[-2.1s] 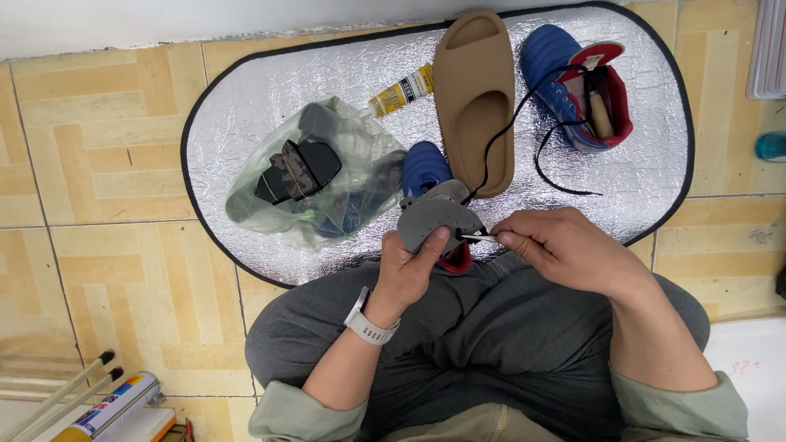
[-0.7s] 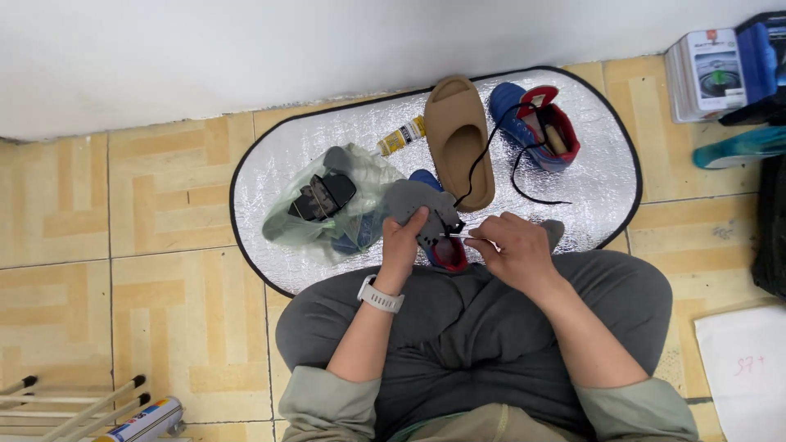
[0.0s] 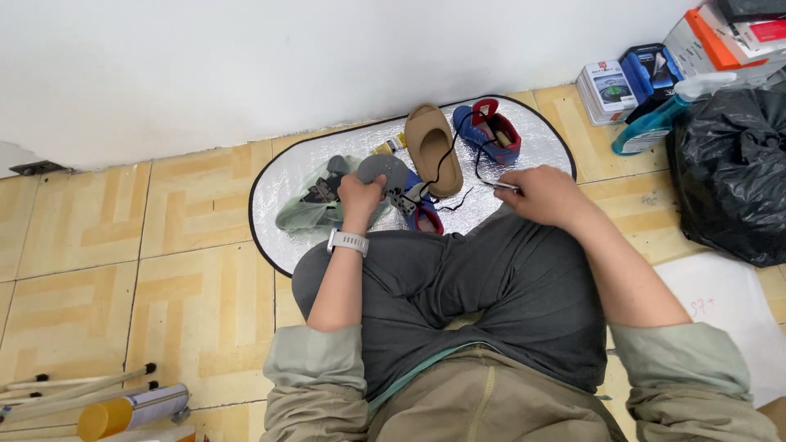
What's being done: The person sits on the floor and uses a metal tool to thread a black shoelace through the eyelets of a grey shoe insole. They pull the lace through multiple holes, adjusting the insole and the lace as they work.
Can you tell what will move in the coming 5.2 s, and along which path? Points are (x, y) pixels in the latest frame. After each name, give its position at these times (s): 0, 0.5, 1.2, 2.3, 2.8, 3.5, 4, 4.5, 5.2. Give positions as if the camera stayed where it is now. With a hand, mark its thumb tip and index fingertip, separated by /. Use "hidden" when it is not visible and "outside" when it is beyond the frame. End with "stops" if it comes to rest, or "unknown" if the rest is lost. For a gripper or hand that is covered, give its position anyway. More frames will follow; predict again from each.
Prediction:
grey perforated insole: (387, 178) (447, 166) (475, 203) (454, 226) (458, 250) (406, 187) (416, 190) (464, 205) (469, 216)
metal tweezers: (506, 187) (479, 148) (492, 203) (473, 185) (468, 215) (497, 177) (457, 199) hidden hidden
left hand: (382, 176)/(366, 177) (463, 205)/(465, 197) (470, 213)/(436, 157) (418, 235)/(405, 201) (431, 257)/(432, 238) (384, 209)/(375, 203) (411, 218)/(399, 204) (448, 236)/(453, 229) (479, 262)/(443, 206)
right hand: (505, 195)/(503, 187) (470, 169)/(487, 178) (496, 211)/(490, 211) (464, 207)/(460, 210) (465, 231)/(456, 230) (488, 182)/(483, 197) (439, 207)/(439, 209) (481, 199)/(477, 204) (470, 211)/(467, 212)

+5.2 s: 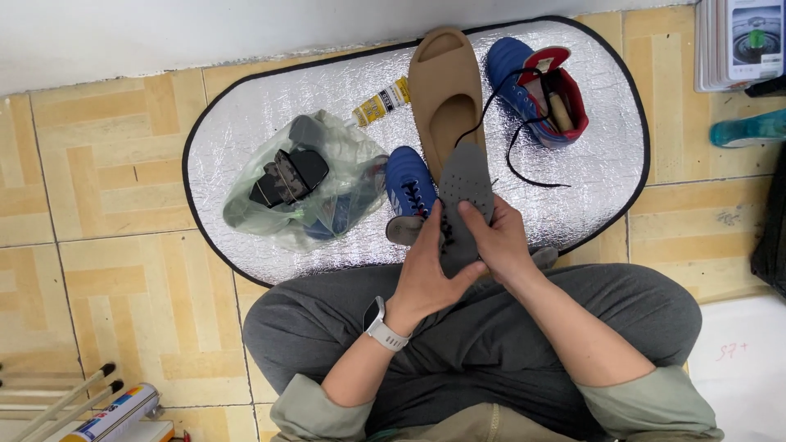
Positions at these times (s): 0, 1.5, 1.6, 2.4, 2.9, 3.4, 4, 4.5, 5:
grey perforated insole: (464, 209) (411, 235) (410, 233) (415, 238) (406, 255) (412, 258) (418, 254) (418, 246) (416, 248)
metal tweezers: hidden (440, 233) (439, 234) (451, 212) (444, 221) (443, 220) (442, 207) (446, 208) (450, 202)
left hand: (478, 259)/(435, 200) (412, 211)/(412, 214) (412, 210)/(410, 212) (421, 229)/(417, 219) (421, 240)/(423, 228) (427, 250)/(429, 239) (430, 235)/(437, 237) (428, 231)/(429, 228) (421, 231)/(424, 225)
right hand: (465, 203)/(461, 204) (427, 228)/(430, 228) (425, 227)/(429, 226) (438, 223)/(432, 228) (434, 240)/(432, 237) (439, 246)/(436, 247) (445, 239)/(445, 236) (437, 236)/(439, 235) (439, 226)/(439, 225)

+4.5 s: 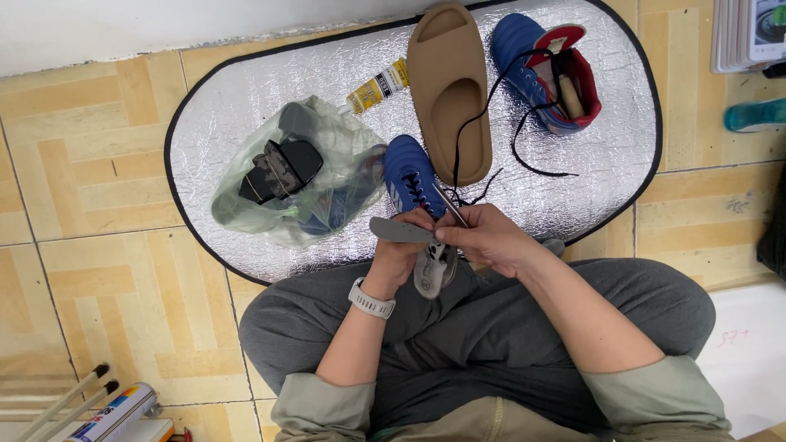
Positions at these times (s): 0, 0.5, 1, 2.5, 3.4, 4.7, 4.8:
grey perforated insole: (421, 247) (419, 248) (422, 244) (404, 223) stops
metal tweezers: (451, 207) (454, 199) (450, 200) (443, 212) (438, 219) stops
left hand: (432, 231)/(432, 227) (424, 229)/(427, 222) (426, 230)/(422, 227) (408, 199)/(418, 206) (417, 204)/(424, 215) (412, 210)/(412, 203) (413, 211)/(412, 203)
right hand: (441, 237)/(444, 235) (443, 225)/(443, 224) (440, 225)/(440, 226) (461, 210)/(458, 213) (454, 215)/(451, 213) (450, 217)/(447, 210) (449, 217)/(445, 210)

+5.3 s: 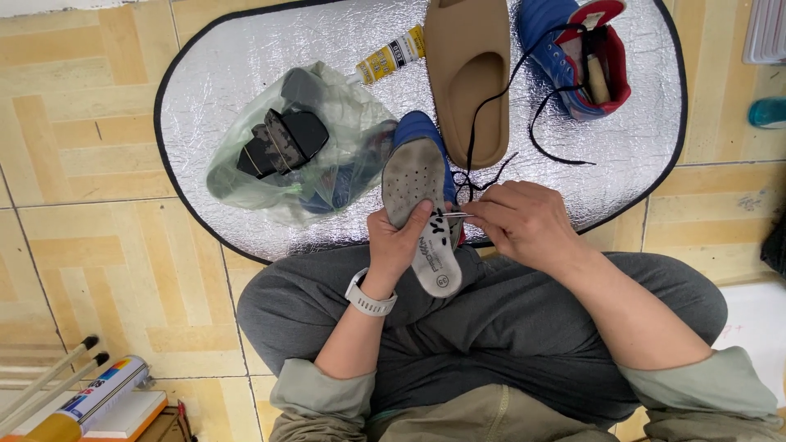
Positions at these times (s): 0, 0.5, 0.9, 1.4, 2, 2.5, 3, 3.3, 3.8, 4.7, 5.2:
grey perforated insole: (421, 217) (420, 218) (424, 219) (427, 226) (425, 224) (416, 205) (425, 233) (426, 235) (424, 228) (458, 253) (451, 238)
metal tweezers: (459, 215) (451, 218) (458, 213) (459, 225) (458, 235) (489, 202) (475, 207) (479, 222) (480, 222) (486, 208) (489, 211)
left hand: (432, 199)/(433, 201) (429, 199)/(433, 203) (430, 204)/(431, 213) (442, 207)/(441, 221) (442, 205)/(444, 212) (415, 195)/(414, 190) (435, 212)/(441, 203) (438, 228)/(444, 222) (434, 215)/(434, 197) (454, 230)/(456, 232) (395, 205)/(420, 241)
right hand: (467, 209)/(467, 210) (468, 208)/(466, 211) (470, 214)/(467, 208) (471, 227)/(476, 228) (469, 224)/(486, 232) (485, 208)/(482, 193) (456, 231)/(457, 219) (462, 234)/(459, 235) (461, 232)/(456, 229) (469, 225)/(465, 234) (467, 217)/(470, 216)

